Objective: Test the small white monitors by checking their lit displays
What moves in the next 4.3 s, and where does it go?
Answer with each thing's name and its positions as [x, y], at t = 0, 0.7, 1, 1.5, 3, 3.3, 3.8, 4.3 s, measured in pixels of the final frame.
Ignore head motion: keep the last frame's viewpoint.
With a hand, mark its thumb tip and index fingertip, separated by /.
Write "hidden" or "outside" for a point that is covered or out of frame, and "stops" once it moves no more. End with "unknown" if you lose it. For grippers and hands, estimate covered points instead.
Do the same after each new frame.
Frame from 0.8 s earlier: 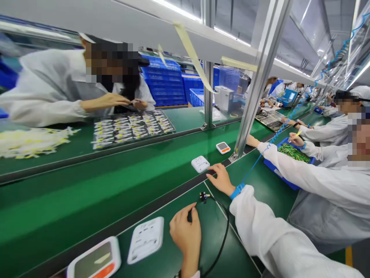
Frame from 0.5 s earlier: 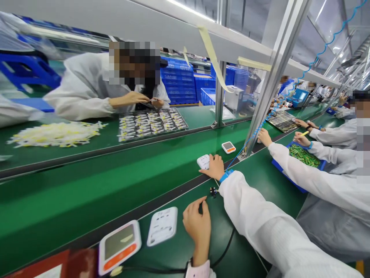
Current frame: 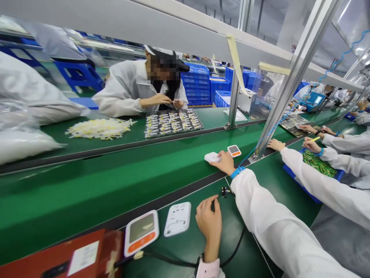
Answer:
white monitor with labelled back: [212, 158] [89, 194] stops
white monitor with orange buttons: [234, 151] [226, 153] [229, 155] [243, 150] [244, 159] [244, 160] [282, 155] [303, 168]
right hand: [211, 163]/[218, 157] [221, 160]/[231, 153] [224, 163]/[231, 151] [240, 161]/[243, 145] [246, 157]/[240, 150] [246, 157]/[239, 151] [284, 156]/[285, 151] [301, 165]/[301, 165]

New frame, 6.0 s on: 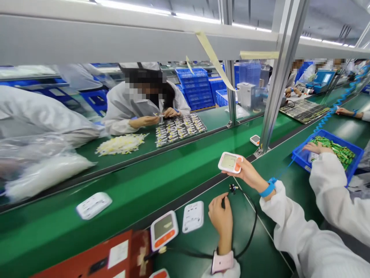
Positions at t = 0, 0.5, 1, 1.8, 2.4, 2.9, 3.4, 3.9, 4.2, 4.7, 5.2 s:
white monitor with orange buttons: [230, 163] [234, 166] [232, 167] [229, 169] [244, 159] [308, 152] [292, 158] [303, 155] stops
white monitor with orange buttons: [256, 140] [256, 140] [256, 140] [256, 140] [256, 140] [256, 140] [256, 140] [202, 165] [196, 169] [214, 170] [237, 158]
right hand: [234, 158]/[230, 156] [237, 166]/[232, 158] [239, 166]/[233, 159] [239, 166]/[233, 159] [251, 158]/[248, 151] [310, 154]/[309, 148] [291, 143]/[289, 141] [205, 169]/[210, 159] [204, 168]/[204, 160] [233, 165]/[230, 157] [242, 160]/[237, 153]

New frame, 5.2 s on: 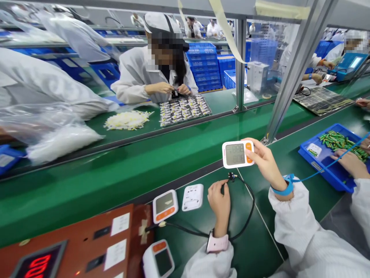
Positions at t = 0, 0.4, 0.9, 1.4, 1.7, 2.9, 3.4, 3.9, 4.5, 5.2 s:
white monitor with orange buttons: [238, 154] [238, 154] [237, 153] [272, 147] [290, 156] [317, 154] stops
white monitor with orange buttons: hidden hidden hidden [284, 126] [284, 126] [263, 128] hidden hidden [219, 160] [219, 161]
right hand: [245, 150]/[240, 142] [245, 150]/[241, 142] [244, 150]/[240, 141] [274, 147]/[275, 139] [293, 155]/[294, 146] [250, 135]/[252, 129] unknown

